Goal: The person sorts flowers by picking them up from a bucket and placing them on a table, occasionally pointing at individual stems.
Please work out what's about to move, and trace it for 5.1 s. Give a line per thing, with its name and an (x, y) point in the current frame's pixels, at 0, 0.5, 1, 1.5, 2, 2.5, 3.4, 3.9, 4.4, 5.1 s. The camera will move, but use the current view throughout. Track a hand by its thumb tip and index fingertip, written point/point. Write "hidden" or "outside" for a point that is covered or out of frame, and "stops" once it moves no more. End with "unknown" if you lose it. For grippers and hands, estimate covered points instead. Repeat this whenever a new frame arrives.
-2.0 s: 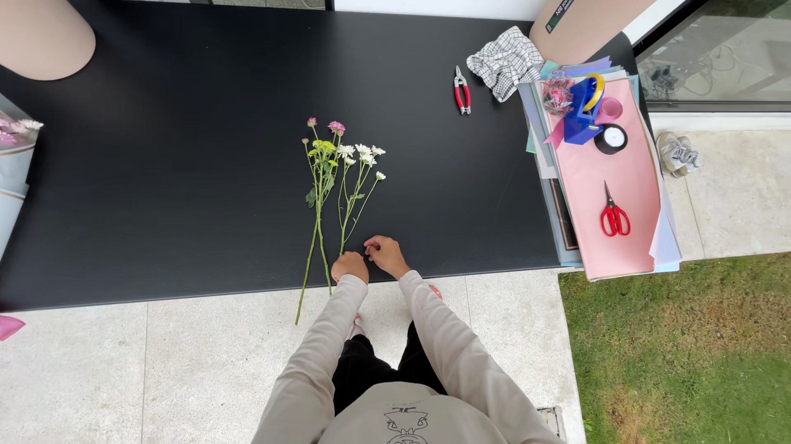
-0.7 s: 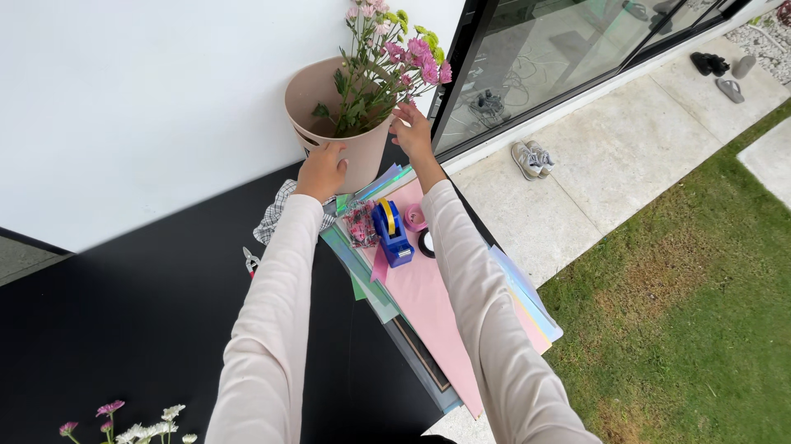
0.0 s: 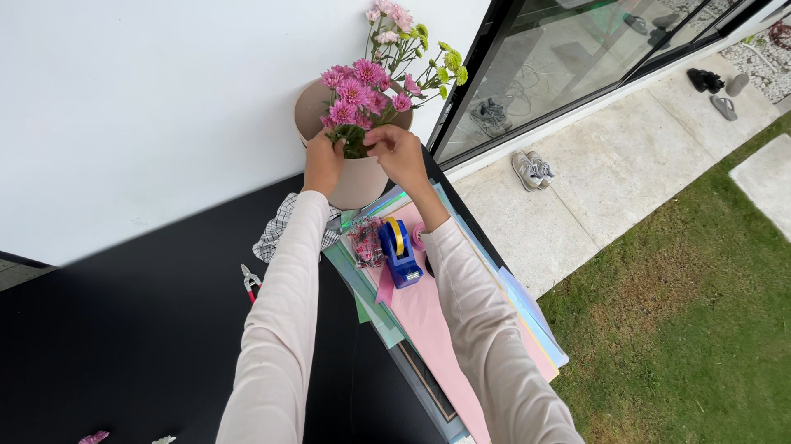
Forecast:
dark pink chrysanthemum stem: (355, 113) (331, 123) (293, 135) (326, 138) (246, 148) (208, 150) (176, 250) outside outside outside
left hand: (338, 137)/(337, 123) (321, 140)/(326, 133) (307, 140)/(303, 134) (304, 137)/(297, 128) (312, 138)/(300, 126) (293, 139)/(275, 124) (235, 210)/(229, 208) outside outside outside
right hand: (378, 146)/(365, 137) (351, 156)/(358, 148) (341, 143)/(337, 130) (358, 132)/(362, 141) (332, 138)/(320, 112) (312, 144)/(312, 142) (336, 201)/(337, 167) (255, 416)/(236, 389) outside outside

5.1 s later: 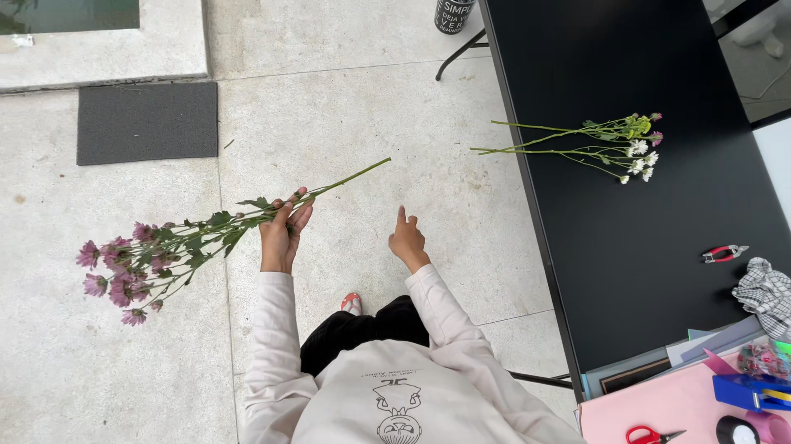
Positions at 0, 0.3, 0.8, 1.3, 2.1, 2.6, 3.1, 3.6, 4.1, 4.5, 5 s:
dark pink chrysanthemum stem: (229, 229) (219, 236) (227, 239) (216, 240) (255, 203) (469, 137) (566, 166) (562, 141) (550, 145) (550, 146) (575, 123)
left hand: (291, 204)/(283, 205) (281, 212)/(273, 214) (275, 215)/(266, 219) (282, 221)/(272, 222) (328, 203)/(318, 200) (466, 186)/(467, 184) (541, 181)/(544, 177) (542, 146)/(543, 134) (522, 142)/(534, 135) (523, 149)/(532, 142) (573, 141)/(586, 115)
right hand: (394, 235)/(402, 207) (373, 216)/(374, 177) (371, 238)/(378, 219) (378, 237)/(387, 210) (401, 240)/(409, 203) (471, 198)/(473, 182) (525, 188)/(531, 185) (516, 155)/(525, 157) (506, 145)/(509, 148) (514, 140)/(510, 145) (569, 199)/(565, 199)

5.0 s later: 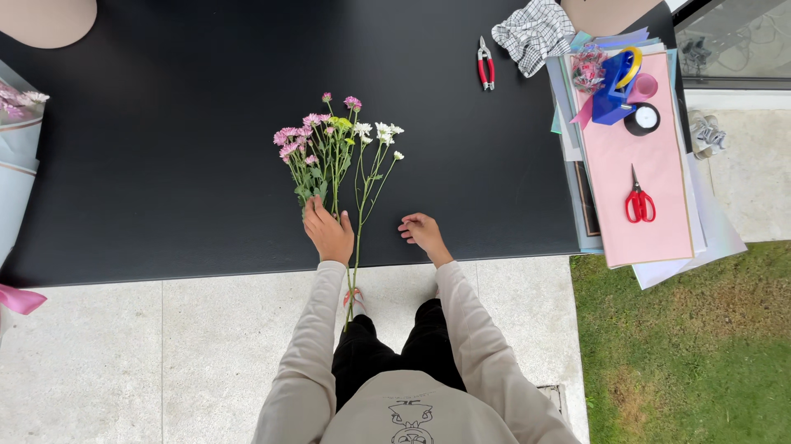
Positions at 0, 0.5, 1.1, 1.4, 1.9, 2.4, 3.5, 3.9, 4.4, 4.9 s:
dark pink chrysanthemum stem: (311, 187) (341, 183) stops
left hand: (343, 212)/(316, 195) (459, 190)/(456, 173) (555, 78)/(558, 73) (615, 3)/outside outside outside outside outside outside outside/(482, 4)
right hand: (406, 222)/(402, 220) (542, 202)/(536, 200) (633, 100)/(627, 96) (655, 31)/(652, 23) outside outside outside outside outside outside

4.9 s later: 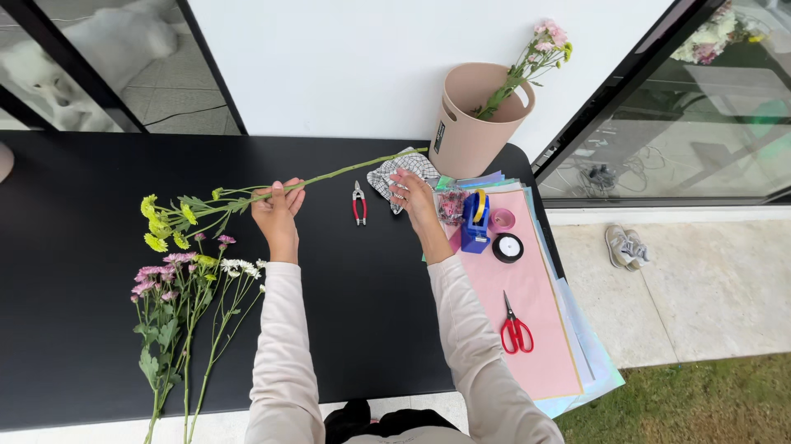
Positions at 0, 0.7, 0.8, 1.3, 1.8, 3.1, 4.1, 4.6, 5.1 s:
green pompom chrysanthemum stem: (278, 189) outside outside outside outside outside outside outside (233, 353)
left hand: (276, 181)/(277, 188) outside outside outside outside outside outside outside (238, 442)/outside
right hand: (404, 173)/(398, 168) (208, 390)/(204, 392) (179, 442)/outside outside outside outside outside outside (200, 441)/(189, 429)

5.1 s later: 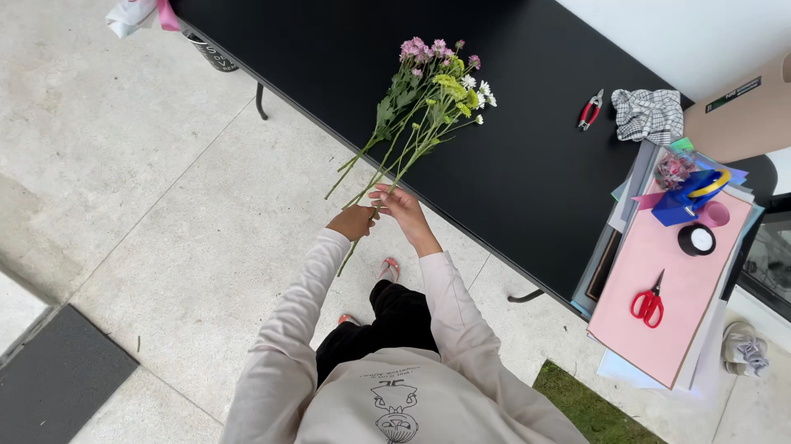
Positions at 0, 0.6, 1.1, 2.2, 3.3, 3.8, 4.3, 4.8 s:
green pompom chrysanthemum stem: (398, 166) (451, 162) (429, 164) (436, 132) stops
left hand: (374, 224)/(369, 225) (420, 192)/(417, 187) (409, 185)/(404, 181) (504, 161)/(503, 160) (774, 109)/(762, 101) (779, 105)/(768, 98) (768, 105)/(764, 98) (758, 105)/(760, 94)
right hand: (379, 195)/(375, 183) (436, 171)/(435, 163) (423, 162)/(431, 158) (528, 181)/(524, 181) outside outside outside outside

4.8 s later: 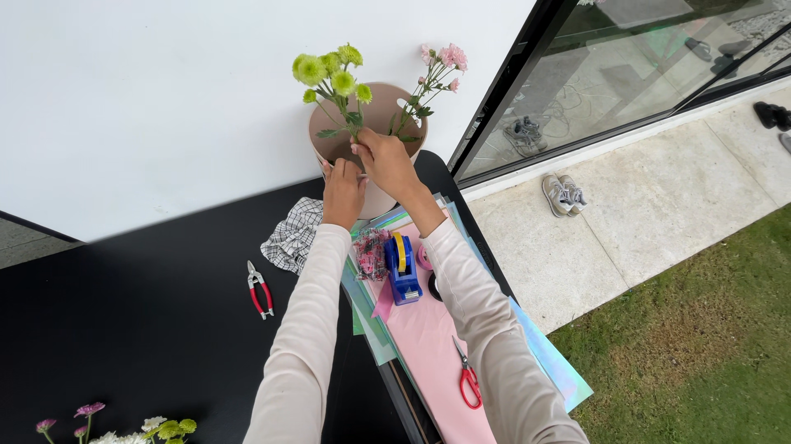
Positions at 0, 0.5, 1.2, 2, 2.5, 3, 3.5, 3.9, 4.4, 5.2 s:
green pompom chrysanthemum stem: (350, 123) (346, 125) (360, 133) (317, 169) (294, 191) (186, 287) outside outside outside outside
left hand: (367, 179)/(357, 175) (352, 174)/(353, 173) (347, 179)/(350, 172) (315, 221)/(324, 209) (266, 285)/(275, 273) (242, 342)/(247, 327) outside outside outside outside
right hand: (355, 145)/(356, 146) (350, 144)/(352, 143) (357, 151)/(356, 151) (335, 174)/(326, 171) (318, 188)/(307, 187) (202, 273)/(195, 279) outside outside outside outside

